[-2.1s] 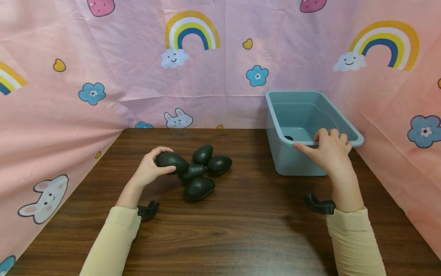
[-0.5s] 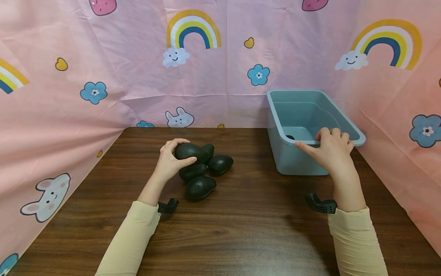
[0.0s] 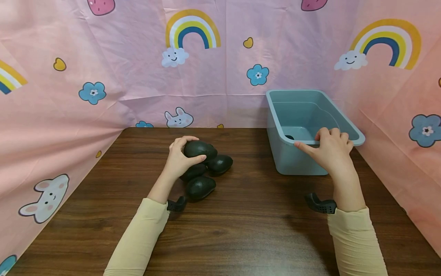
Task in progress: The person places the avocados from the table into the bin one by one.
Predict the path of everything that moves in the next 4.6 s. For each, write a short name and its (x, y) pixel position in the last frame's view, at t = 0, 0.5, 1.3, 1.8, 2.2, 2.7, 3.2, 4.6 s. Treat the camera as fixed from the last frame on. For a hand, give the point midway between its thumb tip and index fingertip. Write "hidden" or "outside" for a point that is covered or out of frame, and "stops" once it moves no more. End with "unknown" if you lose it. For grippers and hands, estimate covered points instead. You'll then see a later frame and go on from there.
dark green avocado: (201, 151) (207, 149) (223, 143) (233, 141) (241, 138) (249, 132) (260, 128) (285, 121)
left hand: (196, 147) (202, 146) (218, 140) (229, 137) (236, 133) (244, 127) (254, 123) (280, 116)

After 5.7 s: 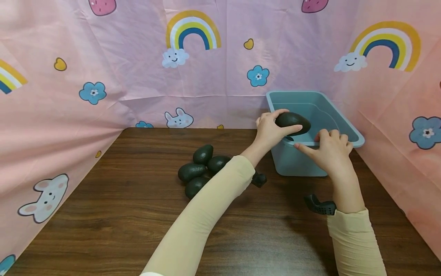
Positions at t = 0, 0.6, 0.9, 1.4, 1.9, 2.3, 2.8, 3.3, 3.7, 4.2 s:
left hand: (287, 118) (293, 122) (295, 125) (295, 126) (294, 125) (292, 125) (285, 125) (279, 128) (274, 131) (267, 134)

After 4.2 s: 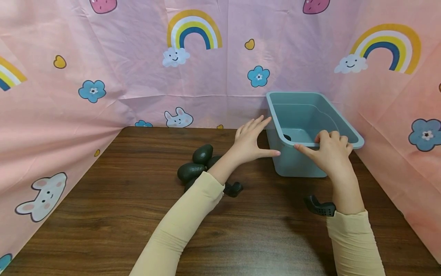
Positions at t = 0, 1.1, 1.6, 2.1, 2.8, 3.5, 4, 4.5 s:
left hand: (268, 134) (253, 140) (241, 142) unknown

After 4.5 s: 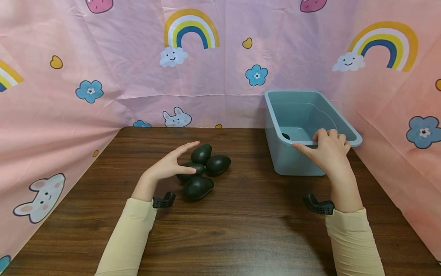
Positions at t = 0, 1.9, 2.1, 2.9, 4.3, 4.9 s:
dark green avocado: (191, 172) (191, 172) (191, 172) (191, 171) (188, 166) (188, 161)
left hand: (191, 156) (183, 167) (183, 168) (183, 171) (182, 166) (182, 161)

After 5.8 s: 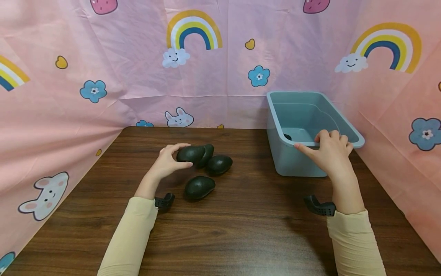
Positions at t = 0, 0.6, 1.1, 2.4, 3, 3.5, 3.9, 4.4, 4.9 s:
dark green avocado: (191, 155) (193, 152) (195, 149) (215, 145) (226, 146) (235, 145) (243, 142) (248, 138) (257, 134)
left hand: (185, 155) (188, 151) (189, 148) (209, 145) (220, 146) (228, 145) (237, 141) (242, 137) (250, 134)

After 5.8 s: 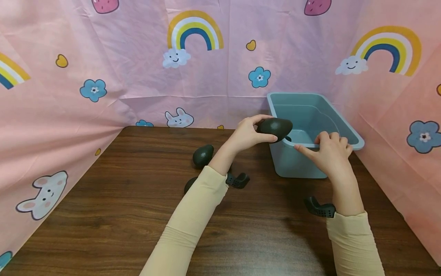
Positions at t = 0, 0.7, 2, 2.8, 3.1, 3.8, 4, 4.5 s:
dark green avocado: (275, 129) (286, 126) (296, 125) (299, 128) (299, 129) hidden hidden hidden
left hand: (268, 128) (279, 124) (290, 123) (294, 128) (294, 129) (295, 128) (295, 128) (291, 126)

